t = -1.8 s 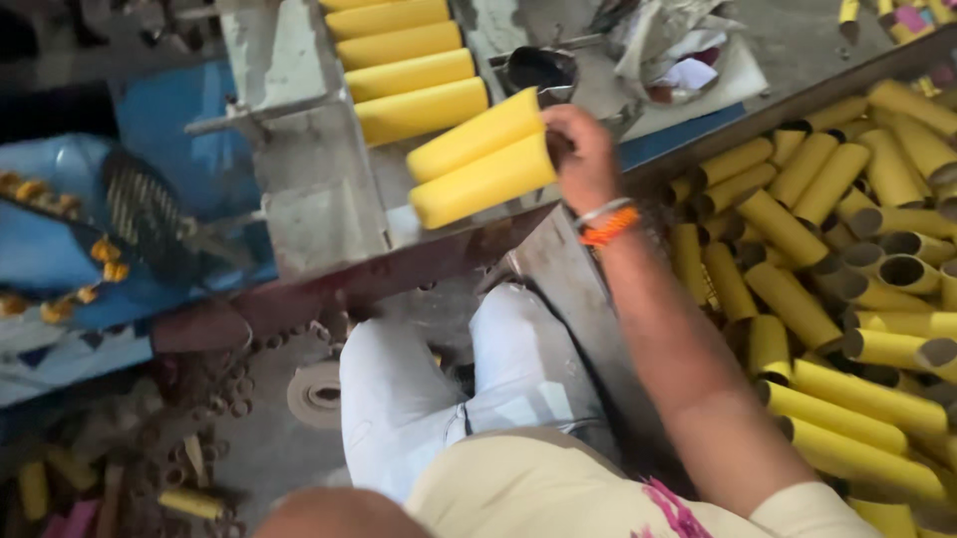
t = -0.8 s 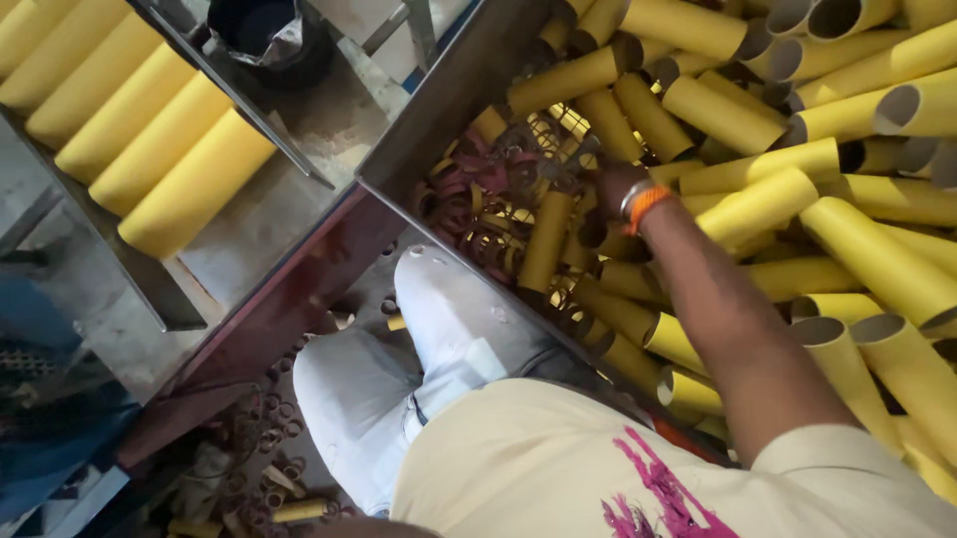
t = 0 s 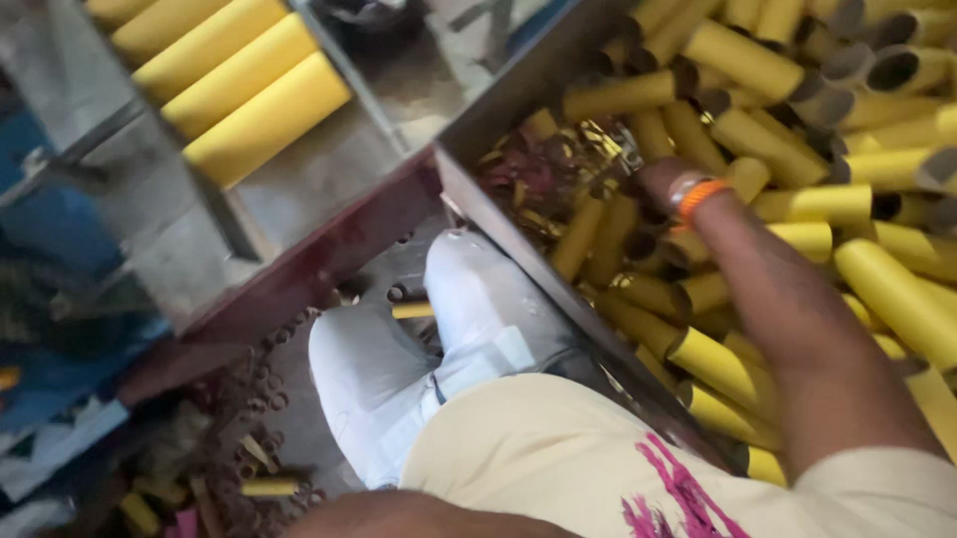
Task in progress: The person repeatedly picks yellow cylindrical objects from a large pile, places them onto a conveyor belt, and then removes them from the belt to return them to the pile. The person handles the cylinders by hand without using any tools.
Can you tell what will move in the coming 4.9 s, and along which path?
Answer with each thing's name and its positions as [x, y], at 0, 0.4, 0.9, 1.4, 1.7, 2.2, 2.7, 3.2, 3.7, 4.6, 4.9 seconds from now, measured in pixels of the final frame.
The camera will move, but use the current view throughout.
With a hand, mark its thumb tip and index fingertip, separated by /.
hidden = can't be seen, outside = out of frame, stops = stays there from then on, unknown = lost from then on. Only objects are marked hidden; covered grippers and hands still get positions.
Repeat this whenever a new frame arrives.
pair of yellow cardboard tubes: [595, 239] [580, 66] [327, 143] [225, 77] stops
pair of yellow cardboard tubes: hidden hidden hidden hidden [575, 248] [581, 240] [582, 76] [411, 110] [330, 161] [231, 102] [231, 102]
left hand: [472, 416]/[456, 369] outside/[486, 467] [405, 193]/[303, 82] [431, 162]/[370, 76] [580, 201]/[573, 143] [567, 190]/[559, 159] [398, 164]/[406, 182] [253, 156]/[221, 134] [376, 200]/[298, 111] [550, 223]/[543, 172] [551, 237]/[547, 185]
right hand: [643, 198]/[631, 187] outside [412, 82]/[381, 77] [649, 154]/[646, 134] [600, 250]/[590, 202] [617, 237]/[591, 197] [705, 22]/[707, 13] [494, 54]/[483, 23] [413, 90]/[392, 78] [644, 235]/[661, 211] [636, 248]/[654, 218]

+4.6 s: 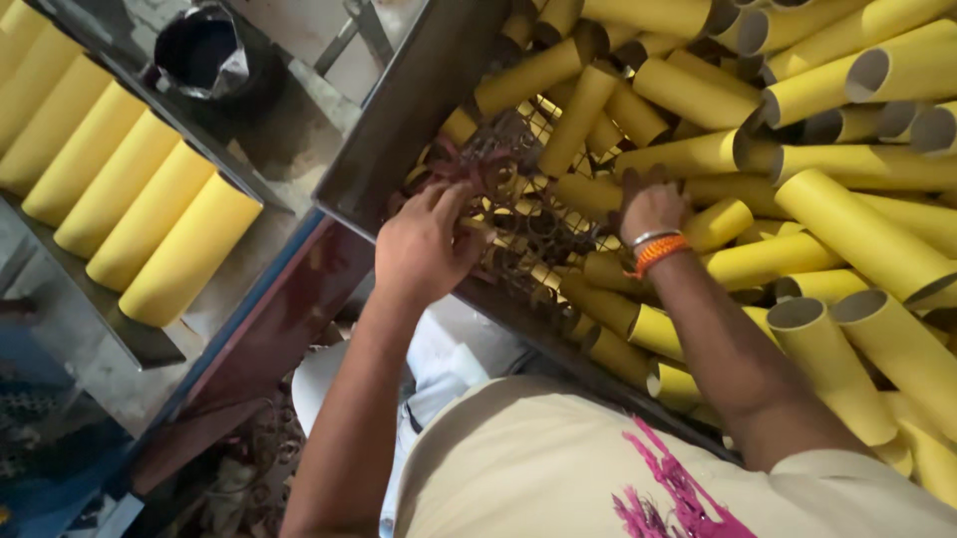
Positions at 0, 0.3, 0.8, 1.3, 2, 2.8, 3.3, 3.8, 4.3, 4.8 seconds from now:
pair of yellow cardboard tubes: [556, 99] [556, 99] [556, 99] [549, 109] [288, 224] [125, 225] stops
pair of yellow cardboard tubes: hidden hidden hidden hidden hidden hidden [690, 119] [561, 184] [285, 212] [169, 262]
left hand: [485, 232]/[467, 182] [491, 245]/[476, 194] [502, 241]/[481, 194] [509, 239]/[487, 198] [454, 229]/[337, 134] [410, 224]/[337, 158] [525, 244]/[510, 190] [519, 229]/[497, 169] [385, 274]/[270, 227] [303, 244]/[181, 182]
right hand: [611, 202]/[624, 173] [606, 216]/[619, 182] [608, 144]/[617, 88] [578, 88]/[585, 26] [539, 21]/outside [526, 211]/[526, 183] [727, 109]/[780, 68] [610, 158]/[624, 104] [462, 57]/outside [229, 177]/[197, 147]

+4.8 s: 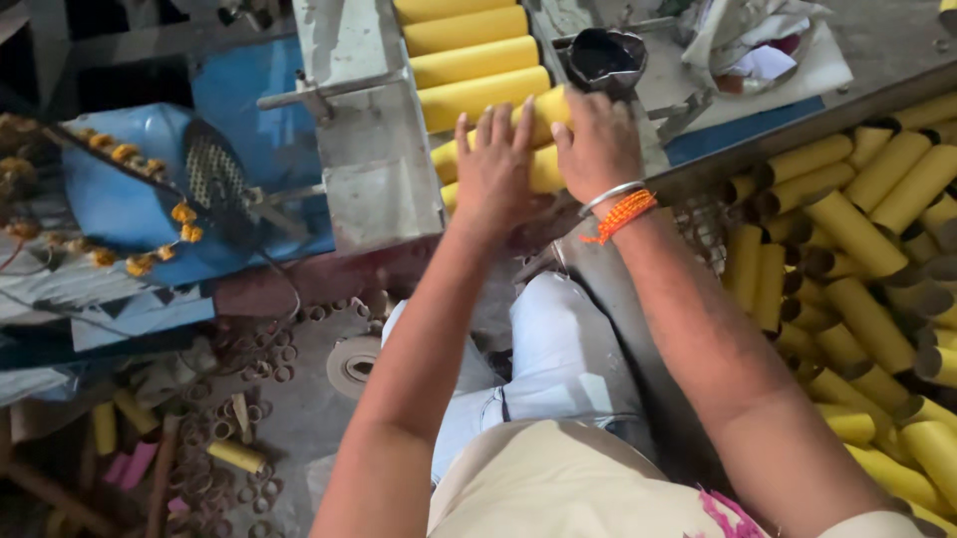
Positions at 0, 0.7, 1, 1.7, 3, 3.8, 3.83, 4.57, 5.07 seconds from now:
pair of yellow cardboard tubes: [501, 149] [477, 116] stops
pair of yellow cardboard tubes: hidden [722, 334] [722, 334] [733, 290] [497, 181] [497, 132] stops
pair of yellow cardboard tubes: hidden hidden hidden hidden hidden [717, 322] [714, 322] [714, 311] [797, 187]
left hand: [550, 204]/[523, 108] [717, 310]/[736, 248] [689, 320]/[693, 269] [708, 312]/[724, 255] [519, 240]/[502, 134] [686, 317]/[703, 256] [685, 317]/[702, 259] outside outside
right hand: [563, 126]/[566, 95] [742, 376]/[750, 347] [749, 381]/[758, 376] [756, 314]/[780, 280] [574, 176]/[546, 134] [749, 317]/[779, 289] [745, 316]/[773, 288] [773, 298]/[770, 286] [877, 190]/[904, 173]

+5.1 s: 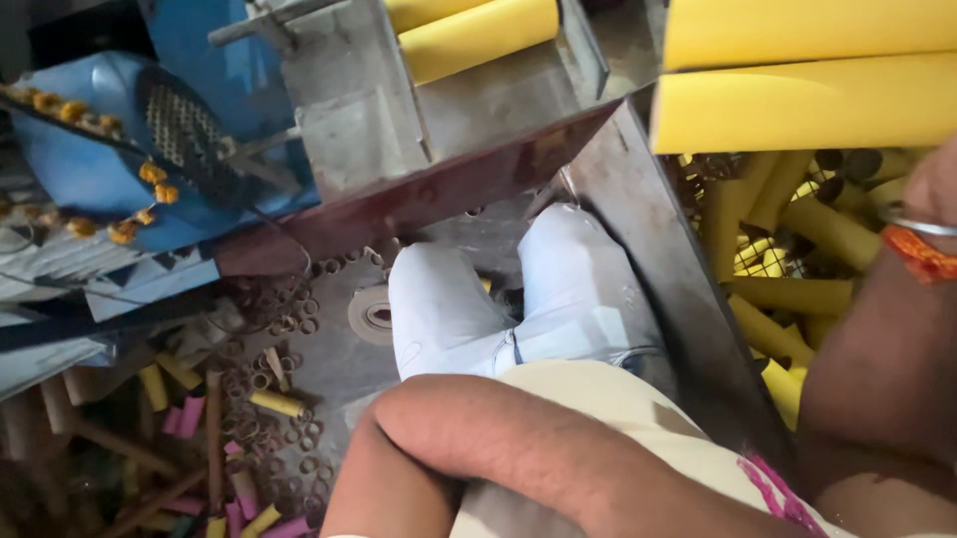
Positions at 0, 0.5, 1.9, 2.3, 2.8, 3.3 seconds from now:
pair of yellow cardboard tubes: [808, 67] [580, 69] [435, 46] stops
pair of yellow cardboard tubes: hidden hidden [724, 197] [697, 239] [707, 257] [792, 80]
left hand: outside [625, 333]/[613, 346] [701, 209]/[678, 188] [707, 200]/[687, 185] [704, 201]/[682, 186] [598, 183]/[589, 170]
right hand: [906, 59]/[940, 33] [666, 21]/outside [725, 181]/[741, 150] [714, 199]/[734, 180] [754, 238]/[764, 214] [906, 73]/[955, 37]

